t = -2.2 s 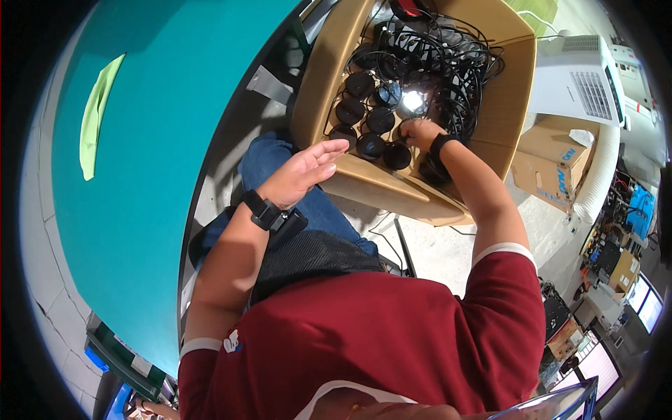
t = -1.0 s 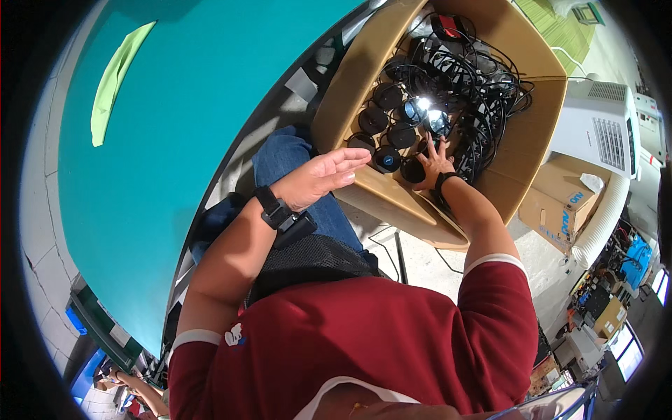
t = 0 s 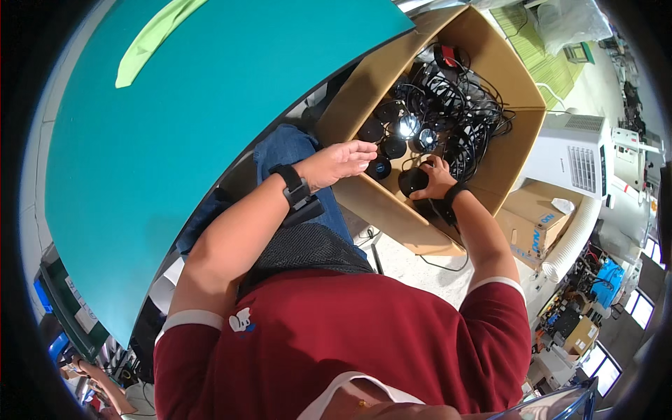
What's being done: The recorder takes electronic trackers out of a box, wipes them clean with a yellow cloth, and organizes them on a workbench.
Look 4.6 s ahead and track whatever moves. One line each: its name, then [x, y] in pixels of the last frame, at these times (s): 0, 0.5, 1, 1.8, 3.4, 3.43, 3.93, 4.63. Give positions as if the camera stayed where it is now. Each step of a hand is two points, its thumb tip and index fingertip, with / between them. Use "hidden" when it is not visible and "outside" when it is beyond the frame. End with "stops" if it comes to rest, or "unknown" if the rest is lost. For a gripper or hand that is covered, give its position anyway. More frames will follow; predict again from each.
round black tracker: [413, 182] [570, 208] hidden [79, 230] [77, 241] stops
round black tracker with green sticker and blue logo: [425, 165] [539, 189] hidden hidden [75, 210] stops
left hand: [367, 167]/[377, 150] [294, 218]/[315, 178] [130, 315]/[108, 290] [133, 321]/[118, 303] [274, 198]/[285, 169] [272, 197]/[283, 168] [273, 197]/[284, 168] [432, 115]/[428, 108]
right hand: [415, 198]/[423, 167] [571, 250]/[566, 176] unknown

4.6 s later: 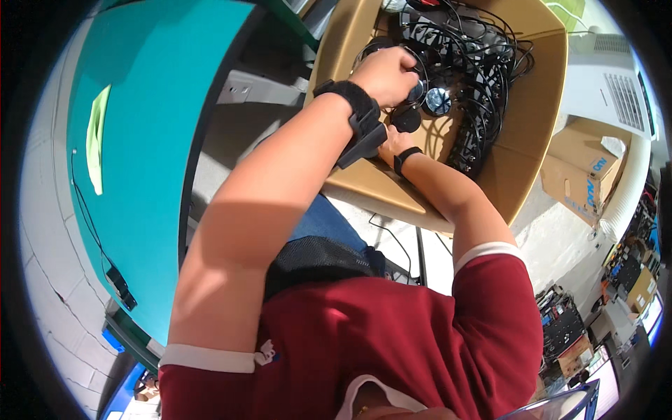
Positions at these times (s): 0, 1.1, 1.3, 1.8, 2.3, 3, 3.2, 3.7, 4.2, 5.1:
round black tracker with gray base: hidden [495, 128] [605, 186] [579, 190] [569, 184] [561, 156] [582, 158] hidden [69, 261] [97, 257]
round black tracker with blue logo: hidden [474, 153] [554, 190] [531, 178] [520, 171] [524, 145] [534, 140] hidden hidden hidden
round black tracker: [405, 119] [405, 119] [405, 119] [412, 125] [413, 120] [428, 125] [435, 110] hidden [90, 365] [126, 350]
round glossy black tracker: [437, 101] [437, 101] [437, 101] [437, 101] [437, 101] [448, 106] [445, 69] hidden [83, 365] [104, 335]
left hand: [414, 78]/[410, 69] [362, 115]/[366, 103] [361, 119]/[372, 107] [398, 140]/[410, 138] [401, 136]/[426, 131] [430, 129]/[438, 95] [396, 127]/[438, 52] unknown
right hand: [381, 143]/[366, 129] [475, 148]/[496, 112] [599, 220]/[584, 159] [569, 205]/[569, 166] [558, 197]/[551, 153] [554, 158]/[560, 140] [569, 155]/[581, 137] unknown

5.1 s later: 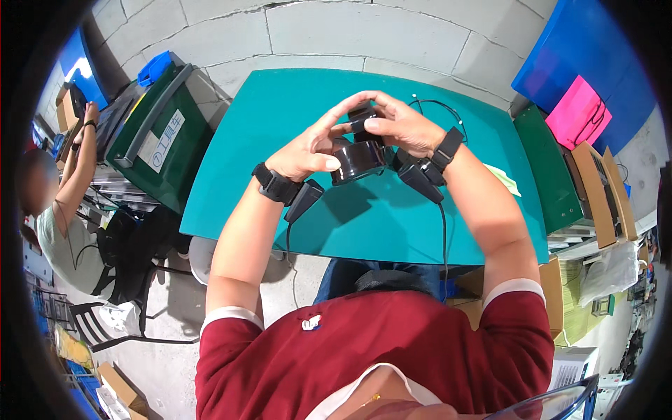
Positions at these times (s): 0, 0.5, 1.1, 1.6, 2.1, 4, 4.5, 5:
yellow-green cloth: [504, 181] [504, 181] [504, 181] [504, 181] [504, 181] [552, 190] hidden hidden
round black tracker with gray base: [422, 148] [409, 160] stops
round black tracker: [357, 161] [247, 80] [303, 144] stops
round glossy black tracker: [365, 122] [563, 127] [529, 163] [473, 166] [463, 163] [379, 109] [337, 70] [358, 83]
left hand: [340, 164]/[359, 96] [254, 92]/[235, 64] [301, 159]/[306, 120] [310, 124]/[297, 85] [284, 108]/[267, 86] [332, 96]/[398, 105] [305, 66]/[361, 58] [315, 66]/[367, 58]
right hand: [363, 117]/[351, 99] [585, 134]/[571, 118] [548, 167]/[533, 158] [474, 165]/[485, 153] [458, 175]/[476, 148] [570, 176]/[569, 177] unknown

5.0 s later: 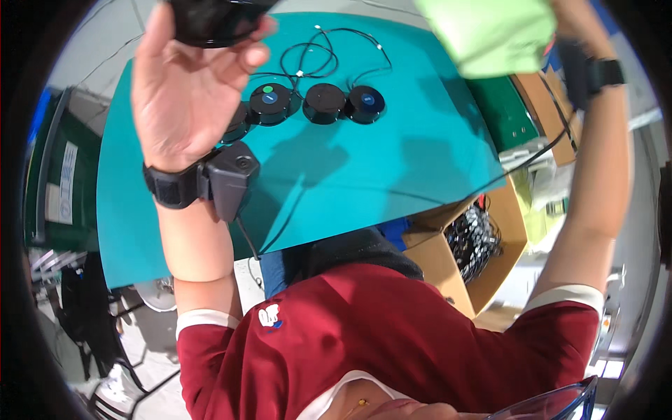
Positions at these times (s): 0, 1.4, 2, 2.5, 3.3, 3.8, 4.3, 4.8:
yellow-green cloth: hidden [385, 48] [352, 107] [357, 69] [409, 53] [375, 80] [372, 51] [356, 30]
round glossy black tracker: [218, 19] [347, 20] outside [310, 14] [353, 60] [359, 50] [363, 67] [361, 61]
left hand: [144, 23]/outside [338, 27]/[344, 12] [199, 6]/outside [271, 9]/[310, 7] [368, 75]/[337, 41] [352, 45]/[349, 37] [373, 69]/[358, 50] [384, 74]/[356, 25]

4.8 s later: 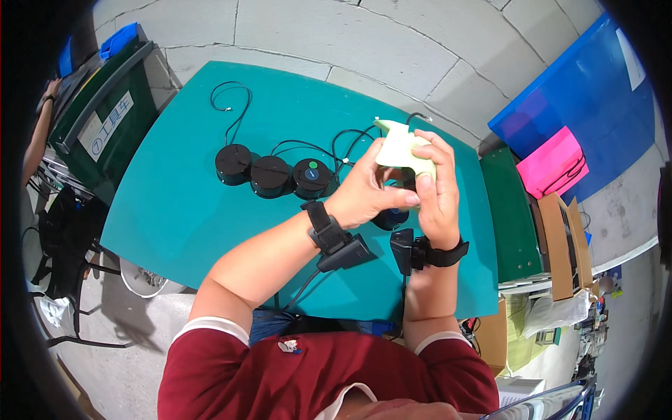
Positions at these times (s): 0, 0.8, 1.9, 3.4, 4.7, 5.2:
yellow-green cloth: [404, 150] [411, 152] [448, 207] [454, 138] [426, 166] [440, 153]
round black tracker with blue logo: [392, 215] [392, 215] [392, 215] [450, 168] [536, 225] [510, 214]
round glossy black tracker: [400, 175] [409, 175] [447, 213] hidden [449, 214] [449, 214]
left hand: [415, 194]/[408, 138] [417, 192]/[411, 135] [279, 67]/[305, 30] [406, 174]/[415, 142] [421, 211]/[425, 156] [413, 218]/[424, 145]
right hand: [421, 173]/[414, 150] [441, 185]/[421, 152] [454, 214]/[456, 202] [495, 164]/[476, 141] [430, 197]/[432, 179] [475, 178]/[445, 160]

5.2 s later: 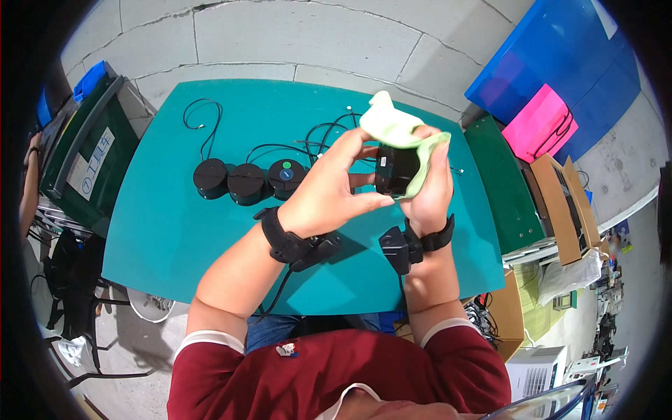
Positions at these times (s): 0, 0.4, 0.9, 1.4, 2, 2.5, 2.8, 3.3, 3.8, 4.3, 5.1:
yellow-green cloth: [399, 128] [461, 126] [410, 132] [435, 97] [398, 179] [487, 159] [465, 147] [326, 211] [336, 206] [333, 206] [415, 132]
round black tracker with gray base: hidden hidden [332, 199] [332, 199] [332, 199] [332, 199] [332, 199] [331, 199] [330, 200] [330, 201] [396, 138]
round black tracker with blue logo: [397, 170] [374, 138] [422, 131] [423, 106] [342, 202] [314, 217] [314, 217] [314, 217] [314, 217] [314, 217] hidden
left hand: [388, 202]/[386, 124] [373, 172]/[363, 106] [363, 162]/[336, 96] [254, 180]/[230, 45] [264, 200]/[251, 63] [250, 202]/[254, 60] [241, 208]/[251, 59] [213, 180]/[239, 54] [244, 174]/[264, 64] [260, 175]/[278, 69] [346, 155]/[359, 125]
right hand: [447, 148]/[412, 135] [494, 143]/[475, 111] [425, 118]/[418, 101] [438, 104]/[442, 84] [406, 198]/[398, 175] [513, 158]/[494, 151] [468, 150]/[461, 150] [328, 201]/[324, 183] [345, 210]/[338, 167] [338, 211]/[320, 171] [440, 123]/[401, 102]

